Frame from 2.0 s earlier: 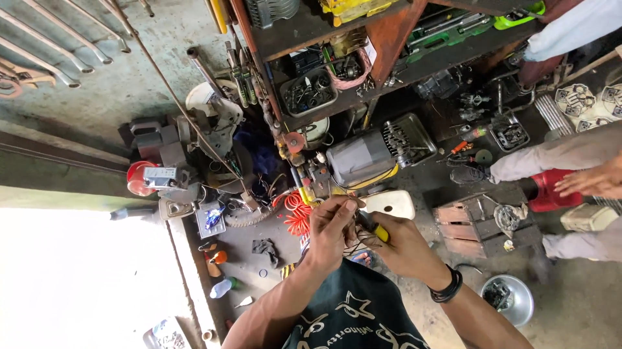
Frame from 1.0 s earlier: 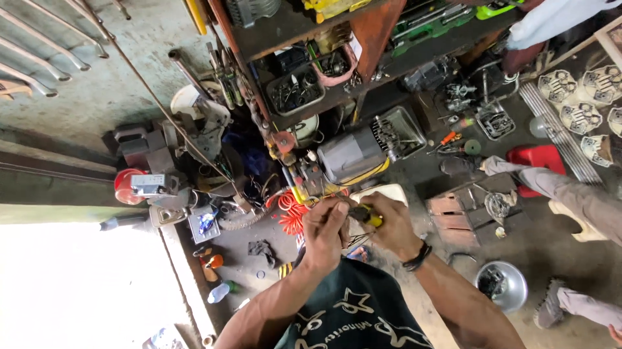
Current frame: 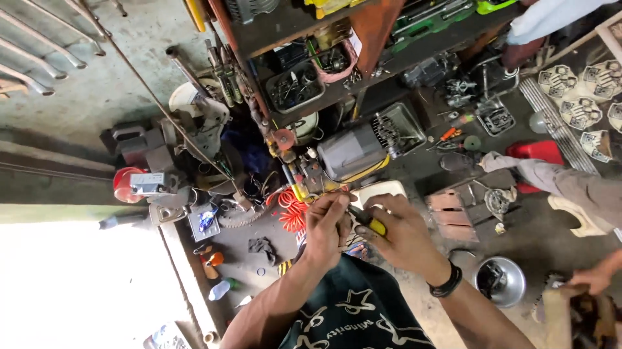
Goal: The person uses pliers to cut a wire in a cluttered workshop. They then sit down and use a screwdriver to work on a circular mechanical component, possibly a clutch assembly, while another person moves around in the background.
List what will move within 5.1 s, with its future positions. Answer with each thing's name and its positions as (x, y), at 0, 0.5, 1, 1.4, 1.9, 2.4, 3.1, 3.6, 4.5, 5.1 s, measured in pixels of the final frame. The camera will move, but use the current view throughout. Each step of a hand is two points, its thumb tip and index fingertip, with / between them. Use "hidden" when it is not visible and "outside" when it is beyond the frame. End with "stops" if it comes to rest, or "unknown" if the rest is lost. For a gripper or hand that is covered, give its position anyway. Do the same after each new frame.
yellow-handled pliers: (367, 221) (373, 228) (372, 226) (366, 226) (375, 188) (272, 132) (201, 61) (212, 59) (215, 77) (215, 77)
tangled length of wire: (349, 238) (350, 238) (350, 237) (345, 234) (329, 227) (235, 189) (211, 186) (209, 184) (218, 167) (294, 138)
short thin wire piece: hidden hidden hidden hidden hidden hidden hidden hidden (221, 153) (348, 147)
left hand: (343, 198)/(352, 199) (344, 204)/(355, 203) (346, 205)/(357, 204) (336, 194)/(346, 195) (331, 195)/(334, 193) (234, 203)/(241, 200) (203, 198)/(212, 193) (204, 195)/(213, 193) (234, 163)/(240, 164) (305, 144)/(300, 138)
right hand: (358, 233)/(366, 222) (361, 237)/(361, 224) (367, 235)/(366, 222) (358, 233)/(364, 241) (369, 199)/(365, 188) (270, 140)/(268, 127) (202, 66)/(201, 57) (205, 72)/(221, 75) (215, 152)/(214, 151) (346, 156)/(350, 148)

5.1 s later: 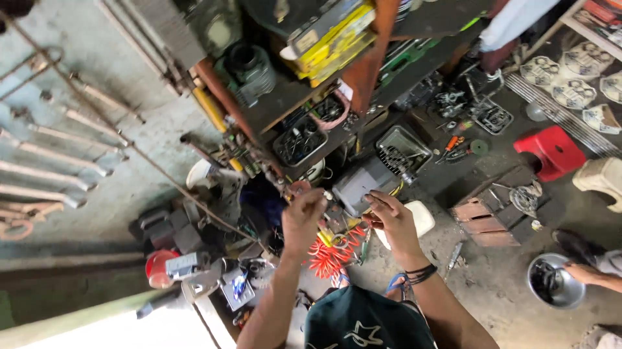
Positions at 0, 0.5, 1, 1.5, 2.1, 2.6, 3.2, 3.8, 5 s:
short thin wire piece: (369, 194) (428, 223) (429, 220) (405, 223) (410, 252) (467, 270) (571, 332) outside outside
left hand: (329, 202)/(323, 197) (272, 107)/(274, 106) (285, 109)/(272, 98) (286, 114)/(278, 104) (400, 256)/(408, 251) (456, 269)/(457, 265) (555, 327)/(550, 326) outside outside
right hand: (370, 204)/(371, 193) (433, 229)/(430, 219) (429, 221)/(427, 217) (410, 228)/(401, 219) (417, 257)/(411, 258) (476, 273)/(472, 272) (594, 343)/(586, 344) outside outside

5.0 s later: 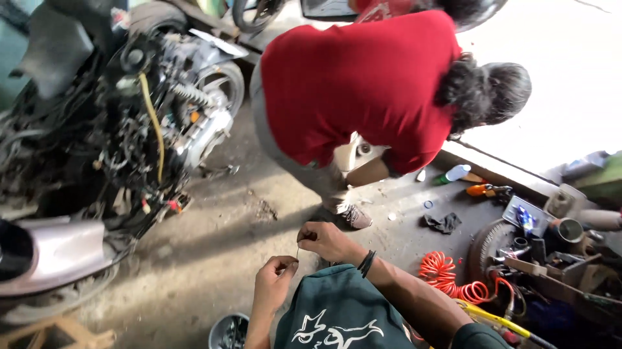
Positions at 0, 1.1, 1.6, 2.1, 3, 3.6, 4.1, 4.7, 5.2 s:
short thin wire piece: (297, 253) (256, 191) (281, 140) hidden hidden hidden hidden hidden hidden
black electrical tape roll: hidden hidden (433, 137) (433, 137) (433, 137) (429, 136) (342, 145) (222, 185) (164, 259)
left hand: (295, 263)/(298, 264) (252, 197)/(255, 198) (260, 122)/(270, 117) outside (369, 68)/(369, 72) (397, 125)/(398, 127) (350, 133)/(348, 135) (218, 190)/(219, 183) (156, 269)/(167, 262)
right hand: (300, 243)/(301, 243) (259, 185)/(260, 187) (290, 162)/(290, 165) (343, 118)/(344, 122) (387, 96)/(383, 101) (420, 132)/(427, 134) (340, 146)/(335, 145) (214, 185)/(216, 182) (150, 260)/(156, 252)

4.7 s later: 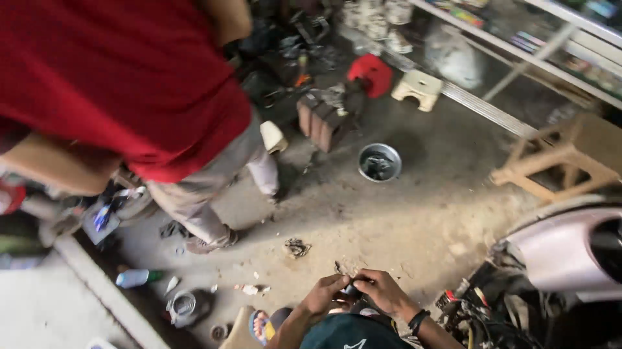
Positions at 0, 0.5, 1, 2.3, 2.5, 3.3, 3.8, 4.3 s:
black electrical tape roll: (351, 285) (414, 216) (436, 113) outside (415, 3) (340, 25) (345, 21) (351, 8)
left hand: (350, 276)/(352, 286) (415, 205)/(410, 212) (435, 97)/(434, 104) outside outside (331, 16)/(332, 16) (334, 14)/(334, 16) (344, 1)/(341, 3)
right hand: (356, 283)/(356, 288) (421, 213)/(420, 221) (441, 109)/(439, 118) outside/(452, 3) outside outside outside outside

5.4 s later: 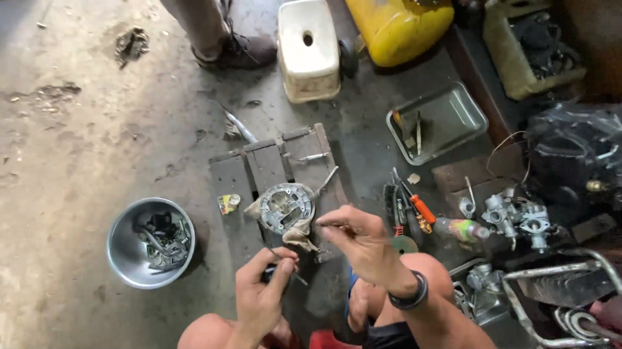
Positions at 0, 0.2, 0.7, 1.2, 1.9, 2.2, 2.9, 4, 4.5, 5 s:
short thin wire piece: (316, 227) (307, 236) (290, 264) (280, 263) (284, 261) (282, 267) (272, 275) (279, 267) (275, 265) (271, 262)
black electrical tape roll: (270, 276) (291, 291) (258, 282) (253, 282) (235, 285) (231, 299) (239, 299) (245, 286) (265, 293) (301, 258)
thin metal rod: (288, 267) (279, 249) (263, 263) (256, 261) (238, 260) (231, 272) (238, 274) (231, 275) (230, 270) (229, 278)
left hand: (290, 259)/(295, 258) (288, 254)/(305, 259) (277, 259)/(275, 251) (266, 257)/(271, 252) (251, 261)/(245, 255) (255, 273)/(244, 269) (262, 278)/(251, 271) (259, 264)/(256, 257) (255, 258)/(252, 252) (257, 266)/(252, 259)
right hand: (324, 228)/(318, 221) (316, 238)/(307, 227) (302, 266)/(299, 263) (284, 268)/(283, 263) (303, 260)/(288, 254) (291, 272)/(288, 262) (291, 278)/(281, 260) (290, 274)/(295, 266) (263, 307)/(255, 297) (288, 281)/(290, 263)

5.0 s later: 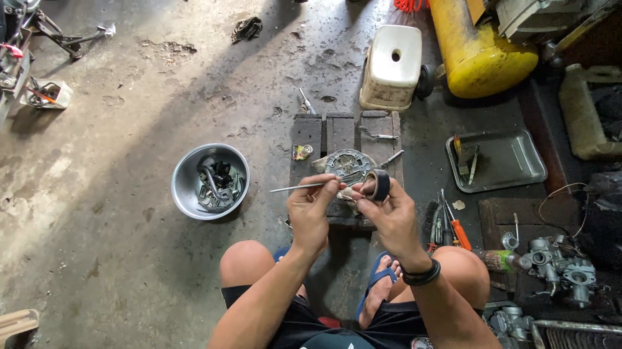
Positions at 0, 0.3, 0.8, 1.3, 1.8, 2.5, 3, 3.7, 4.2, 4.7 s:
black electrical tape roll: (376, 184) (380, 183) (389, 182) (387, 180) (387, 182) (385, 185) (367, 190) (365, 192) (372, 188) (373, 189)
thin metal rod: (309, 185) (327, 191) (336, 192) (355, 189) (357, 193) (342, 188) (346, 185) (349, 187) (352, 189) (352, 192)
left hand: (335, 183)/(333, 176) (353, 190)/(350, 183) (363, 195)/(357, 178) (366, 196)/(366, 183) (359, 199)/(364, 193) (346, 191)/(349, 185) (346, 188)/(350, 180) (352, 191)/(355, 181) (353, 192)/(352, 186) (356, 195)/(354, 190)
right hand: (359, 200)/(364, 188) (366, 192)/(366, 184) (374, 188)/(377, 183) (370, 190)/(374, 182) (378, 191)/(377, 185) (388, 191)/(376, 183) (369, 195)/(365, 193) (365, 200)/(366, 194) stops

